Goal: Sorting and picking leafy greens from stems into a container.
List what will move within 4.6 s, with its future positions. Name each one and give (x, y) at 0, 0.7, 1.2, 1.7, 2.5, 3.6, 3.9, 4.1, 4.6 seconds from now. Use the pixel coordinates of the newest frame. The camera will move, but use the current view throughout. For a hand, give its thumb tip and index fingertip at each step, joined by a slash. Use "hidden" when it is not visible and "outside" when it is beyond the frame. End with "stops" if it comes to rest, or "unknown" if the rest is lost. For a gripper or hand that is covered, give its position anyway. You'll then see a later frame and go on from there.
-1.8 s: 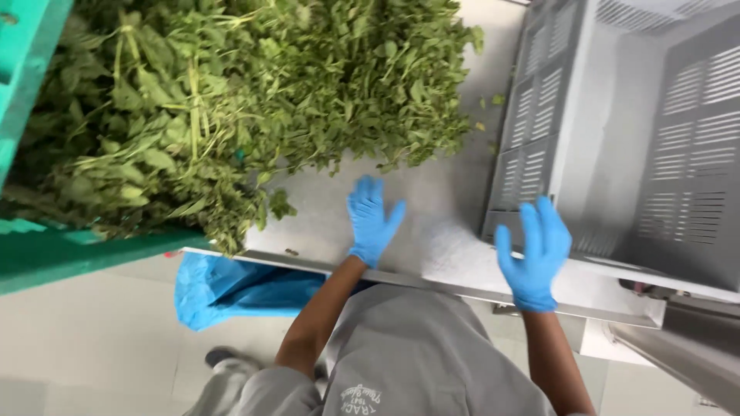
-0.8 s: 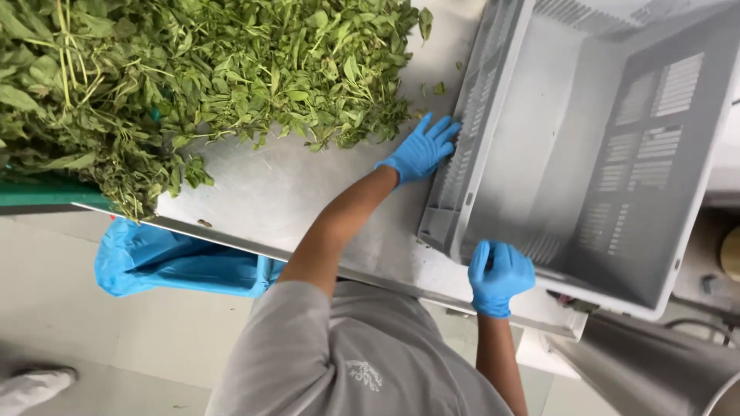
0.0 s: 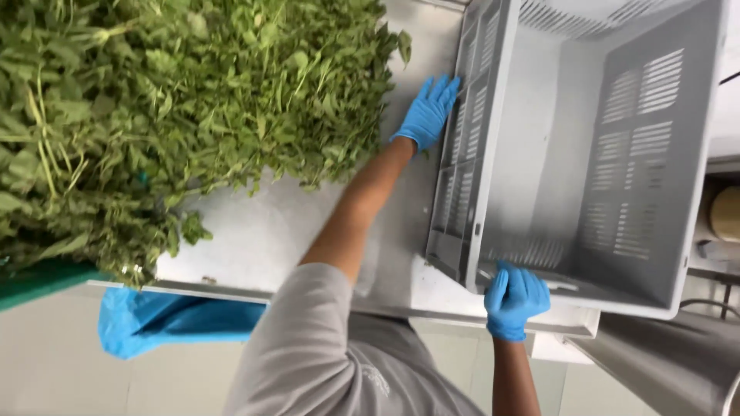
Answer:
gray plastic crate: (572, 150) (553, 179) stops
pile of leafy greens: (277, 92) (276, 97) (259, 111) (247, 180) stops
leafy sprig with thick pale stem: hidden hidden hidden hidden hidden (302, 307) (287, 284) (264, 293) (260, 295)
left hand: (439, 114)/(454, 89) (372, 67)/(367, 39) (315, 192)/(316, 158) (212, 213)/(200, 199) (248, 263)/(249, 260) (288, 325)/(291, 304) (272, 306)/(277, 290) (256, 304)/(271, 293) (256, 310)/(263, 293)
right hand: (504, 268)/(498, 265) (467, 285)/(466, 263) (355, 137)/(383, 124) (317, 237)/(335, 214) (331, 303)/(331, 286) (315, 306)/(311, 292) (320, 307)/(314, 293) (311, 300)/(303, 290) (313, 302)/(305, 292)

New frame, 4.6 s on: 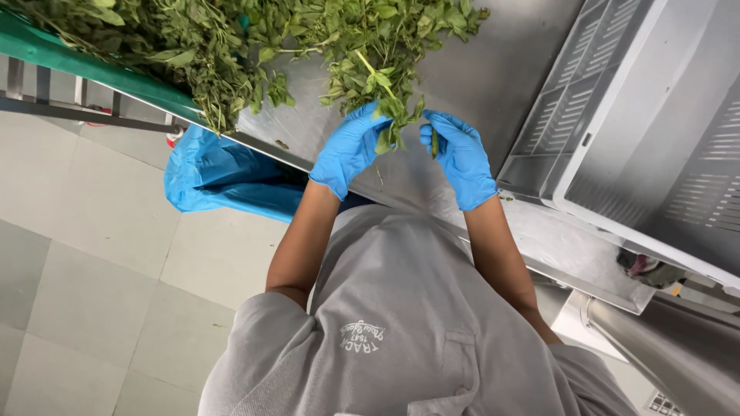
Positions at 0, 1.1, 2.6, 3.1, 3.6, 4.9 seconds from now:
leafy sprig with thick pale stem: (388, 102) (627, 201) hidden hidden hidden hidden
long leafy sprig: hidden hidden (371, 88) (405, 102) (399, 105) (611, 123)
left hand: (382, 114)/(390, 102) (393, 145)/(394, 132) (379, 100)/(377, 95) (387, 107)/(392, 100) (381, 101)/(388, 95) (397, 117)/(378, 114)
right hand: (438, 122)/(429, 114) (696, 177)/(682, 174) (412, 120)/(423, 97) (416, 137)/(427, 107) (428, 160)/(467, 108) (582, 193)/(646, 196)

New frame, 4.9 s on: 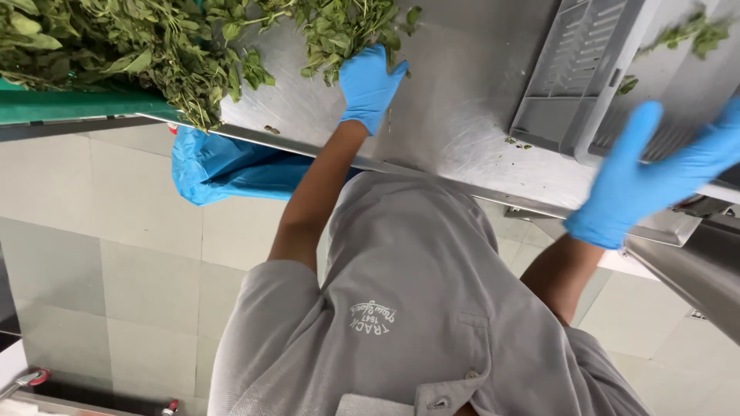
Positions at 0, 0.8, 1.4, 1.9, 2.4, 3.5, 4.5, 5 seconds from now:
small leafy sprig: hidden hidden (363, 43) (401, 98) (454, 90) (448, 157) (658, 84) (623, 80)
left hand: (404, 61)/(381, 63) (370, 98)/(362, 94) (386, 72)/(383, 41) (396, 82)/(400, 66) (416, 102)/(433, 87) (433, 153)/(453, 122) (302, 165)/(265, 147) (371, 51)/(358, 32)
right hand: (647, 126)/(739, 119) (406, 74)/(400, 69) unknown

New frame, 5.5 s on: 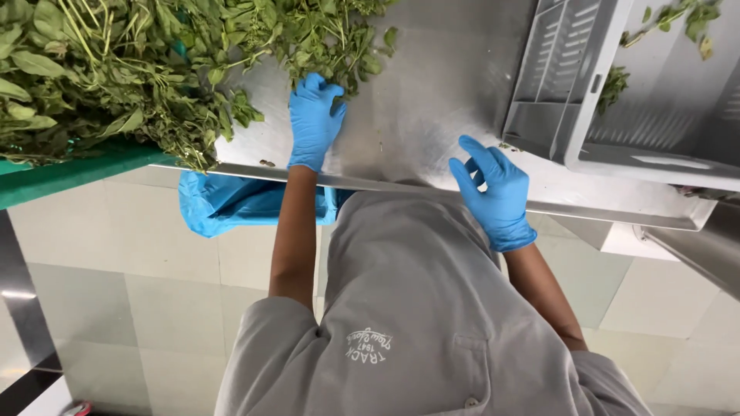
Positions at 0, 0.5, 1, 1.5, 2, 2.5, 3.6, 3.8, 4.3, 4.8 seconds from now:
wilted leaf scraps: hidden hidden hidden hidden hidden (308, 104) (282, 197) hidden hidden hidden
left hand: (341, 104)/(341, 92) (304, 112)/(302, 108) (251, 193)/(248, 185) (342, 159)/(328, 143) (367, 140)/(363, 135) (317, 119)/(312, 118) (288, 201)/(275, 186) (309, 155)/(299, 150) (312, 70)/(304, 57) (342, 84)/(321, 74)
right hand: (455, 163)/(464, 138) (448, 161)/(455, 136) (434, 168)/(438, 147) (424, 171)/(429, 152) (429, 175)/(436, 157) (428, 173)/(435, 159) (428, 181)/(433, 165) stops

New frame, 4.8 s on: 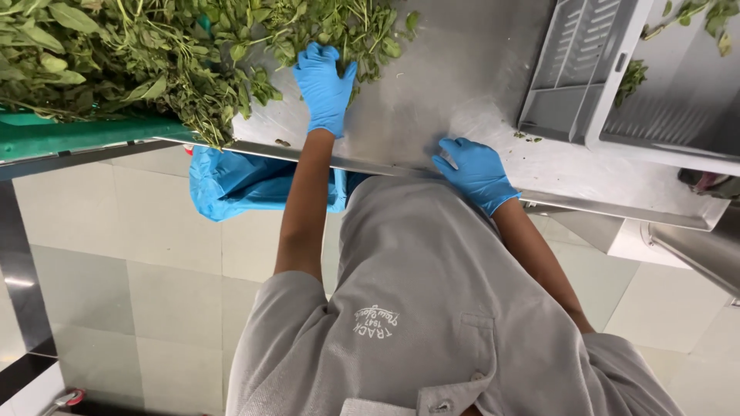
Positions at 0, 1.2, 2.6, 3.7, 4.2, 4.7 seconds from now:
handful of green leaves: hidden (370, 58) (370, 58) (381, 67) (441, 53) outside
left hand: (353, 64)/(333, 53) (337, 80)/(330, 69) (325, 93)/(303, 71) (395, 114)/(386, 58) (449, 49)/(452, 34) outside
right hand: (437, 160)/(444, 144) (421, 149)/(424, 133) (398, 107)/(401, 101) (429, 100)/(424, 79) (452, 121)/(455, 103) (468, 133)/(474, 120)

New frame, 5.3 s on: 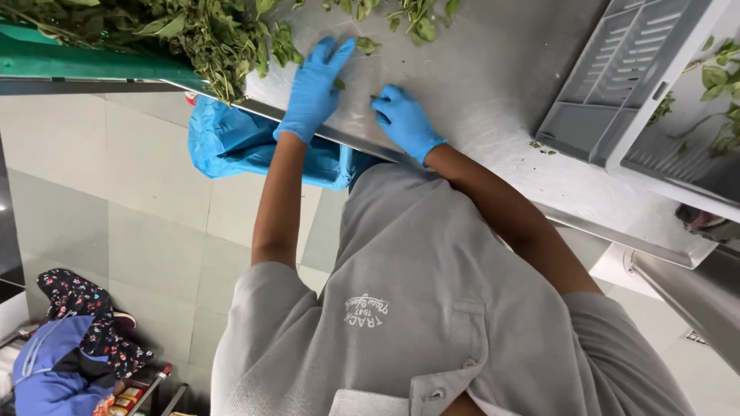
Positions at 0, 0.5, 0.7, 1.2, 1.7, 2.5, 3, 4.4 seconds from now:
single green leaf: (367, 45) (371, 61) hidden hidden hidden hidden hidden hidden
short curled leafy sprig: hidden hidden hidden hidden (405, 3) (480, 81) (481, 107) (458, 142)
left hand: (332, 83)/(348, 38) (372, 65)/(381, 61) (550, 64)/(568, 51) (493, 31)/outside (404, 19)/(401, 8) (466, 116)/(465, 113) (468, 123)/(473, 110) (450, 146)/(450, 128)
right hand: (380, 116)/(378, 102) (721, 140)/(718, 142) outside (671, 129)/(665, 124) (443, 79)/(453, 61) (482, 104)/(486, 89) (488, 123)/(492, 109) (474, 166)/(476, 144)

